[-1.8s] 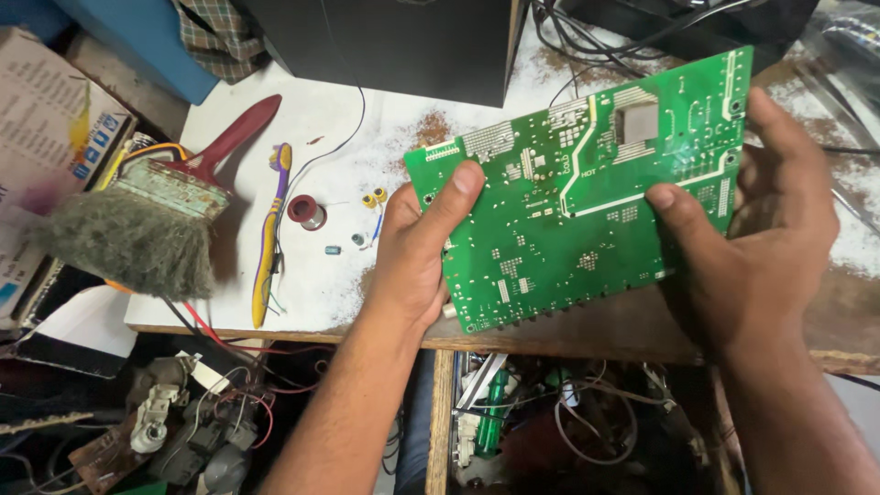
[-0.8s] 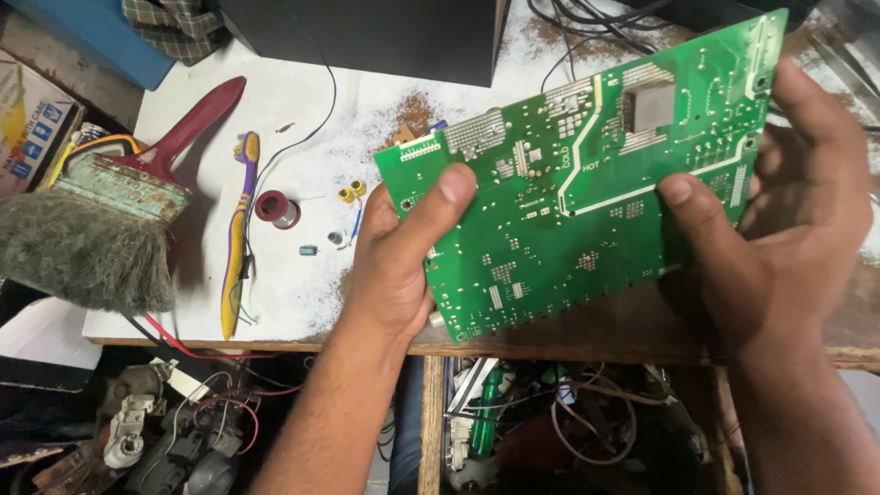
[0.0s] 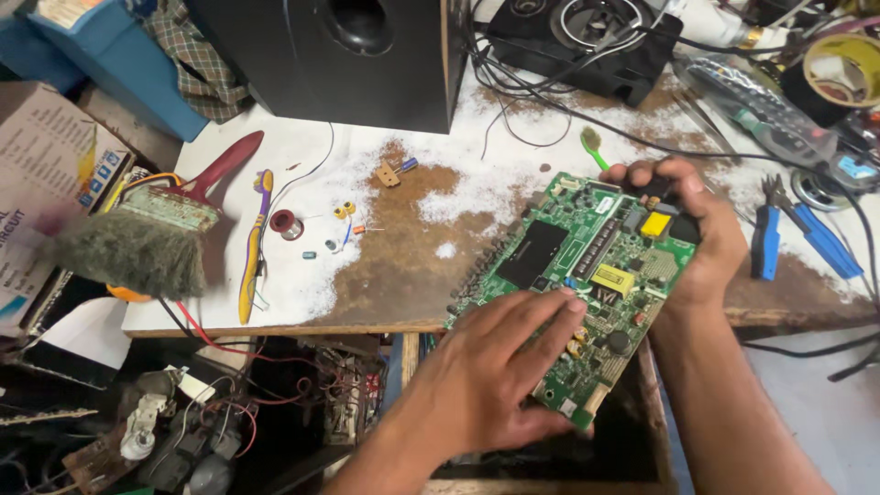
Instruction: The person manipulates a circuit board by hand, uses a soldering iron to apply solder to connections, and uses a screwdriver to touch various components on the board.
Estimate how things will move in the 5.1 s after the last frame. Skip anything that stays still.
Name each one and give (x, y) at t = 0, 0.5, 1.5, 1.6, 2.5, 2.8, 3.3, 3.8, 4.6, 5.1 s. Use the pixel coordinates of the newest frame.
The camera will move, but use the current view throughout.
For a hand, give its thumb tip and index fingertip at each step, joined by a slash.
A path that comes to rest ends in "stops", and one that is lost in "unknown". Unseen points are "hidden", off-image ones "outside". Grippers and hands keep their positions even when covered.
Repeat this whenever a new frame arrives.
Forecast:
green circuit board: (575, 286) (587, 304) (602, 305) (604, 306) (600, 306) (601, 304) (596, 309) (588, 309) (578, 320) (589, 339)
left hand: (567, 431)/(573, 311) (568, 348)/(565, 331) (581, 350)/(575, 338) (582, 356)/(584, 338) (605, 452)/(572, 339) (575, 366)/(589, 322) (554, 365)/(582, 361) (558, 386)/(559, 311) (519, 385)/(565, 352) (538, 411)/(538, 331)
right hand: (699, 185)/(665, 169) (702, 207)/(662, 197) (710, 205)/(674, 199) (712, 206)/(674, 198) (706, 210)/(668, 201) (705, 210)/(668, 202) (701, 212)/(664, 204) (692, 210)/(658, 201) (668, 205)/(632, 197) (763, 261)/(680, 181)

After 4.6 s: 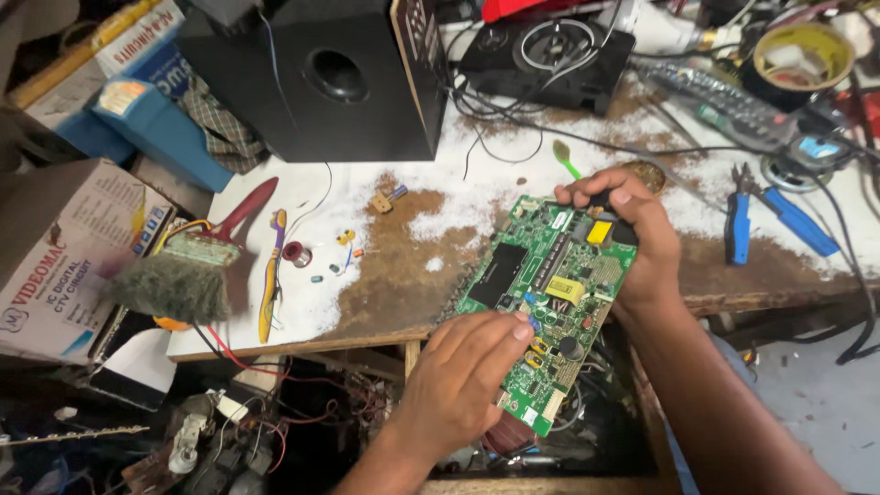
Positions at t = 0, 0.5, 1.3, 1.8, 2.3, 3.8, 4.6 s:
green circuit board: (545, 302) (542, 313) (549, 389) stops
left hand: (498, 364)/(522, 325) (506, 381)/(499, 309) (507, 401)/(505, 365) (517, 435)/(520, 388) (521, 431)/(521, 390) (519, 426)/(518, 386) (515, 426)/(517, 384)
right hand: (622, 196)/(592, 191) (673, 233)/(611, 172) (552, 375)/(573, 290) (548, 387)/(573, 314) (540, 395)/(554, 321) (542, 390)/(540, 321) (542, 388)/(532, 325)

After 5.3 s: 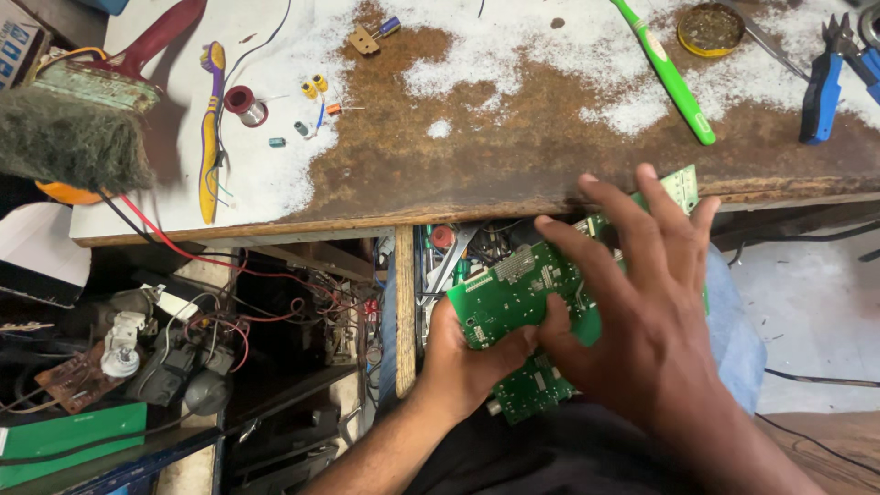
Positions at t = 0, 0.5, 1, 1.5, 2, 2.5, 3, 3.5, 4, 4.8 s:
left hand: (534, 334)/(535, 303) (532, 333)/(534, 287) (539, 328)/(531, 268) (533, 334)/(522, 272) (524, 327)/(501, 277) (538, 333)/(528, 281) (541, 324)/(524, 276) (533, 327)/(517, 280) (537, 324)/(520, 275) (533, 328)/(516, 273)
right hand: (553, 308)/(544, 229) outside outside outside outside outside outside outside outside outside

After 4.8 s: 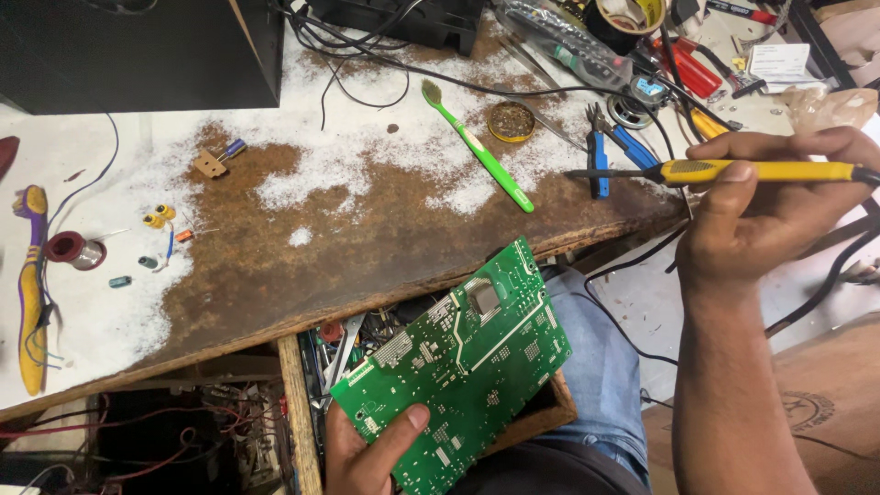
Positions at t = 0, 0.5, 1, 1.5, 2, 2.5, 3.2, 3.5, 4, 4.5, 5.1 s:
green circuit board: (457, 367) (451, 360) (422, 382) (427, 384) (428, 382) (429, 381) (445, 379) (441, 371) (448, 369) (451, 372) (458, 377)
yellow soldering iron: (704, 172) (634, 280) (580, 365) (576, 367) (578, 375) (577, 376) (580, 406) (571, 399) (616, 347) (590, 350) (575, 384)
left hand: (418, 409)/(395, 356) (416, 406)/(402, 370) (398, 418)/(387, 361) (400, 421)/(394, 382) (402, 420)/(395, 384) (404, 418)/(393, 380) (414, 412)/(403, 378) (405, 409)/(391, 377) (406, 409)/(396, 374) (402, 407)/(393, 366) (219, 388)/(224, 358)
right hand: (739, 164)/(793, 151) (679, 271)/(676, 266) (614, 388)/(600, 387) (611, 384)/(603, 382) (619, 392)/(599, 371) (616, 395)/(600, 377) (616, 388)/(605, 368) (632, 386)/(618, 368) (655, 389)/(636, 365) (639, 388)/(613, 361) (630, 394)/(602, 388)

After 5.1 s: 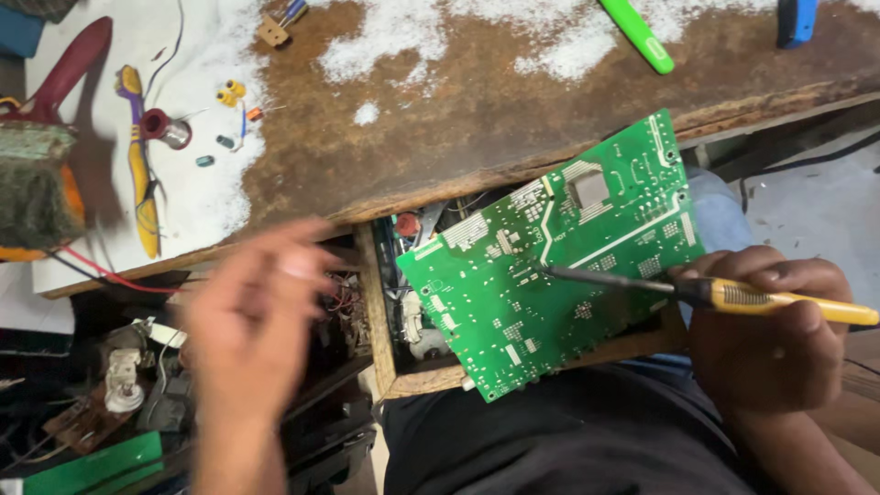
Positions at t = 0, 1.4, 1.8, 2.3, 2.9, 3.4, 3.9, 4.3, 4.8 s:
yellow soldering iron: (722, 294) (710, 308) (710, 304) (700, 302) (691, 302) (654, 395) (644, 400) stops
red spool of solder wire: (166, 129) (377, 242) (411, 291) (438, 303) (470, 316) (466, 317) (474, 311) (476, 310) (481, 308)
left hand: (307, 255)/(313, 228) (411, 251)/(405, 221) (424, 274)/(449, 256) (468, 301)/(488, 281) (495, 296)/(498, 288) (479, 299)/(485, 294) (483, 295)/(495, 286) (487, 291)/(500, 281) (496, 290)/(508, 276)
right hand: (811, 316)/(765, 303) (768, 322)/(741, 313) (772, 319)/(743, 306) (761, 320)/(733, 306) (748, 317)/(724, 299) (665, 437)/(688, 411) (645, 448)/(650, 428) (644, 449)/(641, 430) (638, 441)/(640, 429)

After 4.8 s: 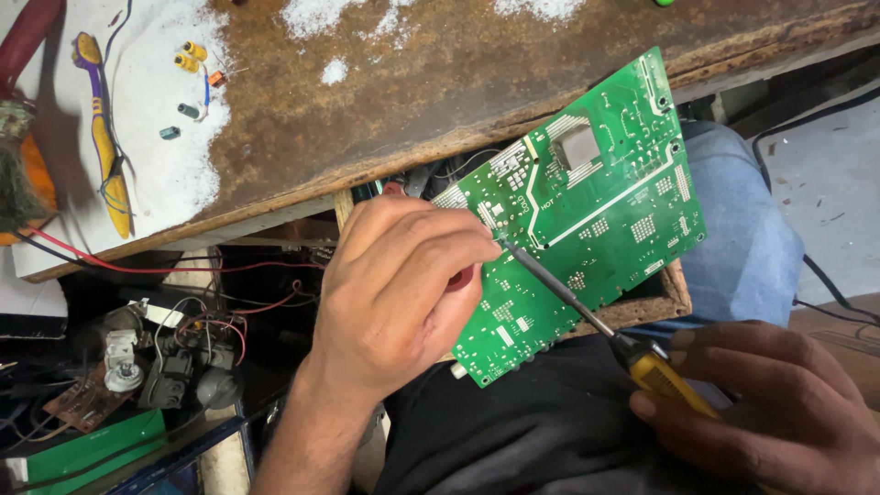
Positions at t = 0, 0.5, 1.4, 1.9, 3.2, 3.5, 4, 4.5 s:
yellow soldering iron: (648, 368) (648, 369) (678, 369) (663, 353) (679, 360) (664, 374) (646, 383) (645, 387)
red spool of solder wire: (459, 278) (454, 278) (444, 278) (442, 284) (445, 296) (451, 295) stops
left hand: (478, 257)/(485, 242) (439, 252)/(466, 220) (458, 255)/(471, 246) (455, 257)/(470, 246) (466, 268)/(478, 258) (468, 272)/(480, 263) (471, 270)/(484, 261) (466, 252)/(473, 258)
right hand: (646, 414)/(645, 402) (652, 420)/(646, 401) (665, 416)/(673, 385) (669, 388)/(680, 358) (707, 392)/(728, 354) (661, 421)/(683, 392) (652, 438)/(657, 418) (649, 425)/(652, 420)

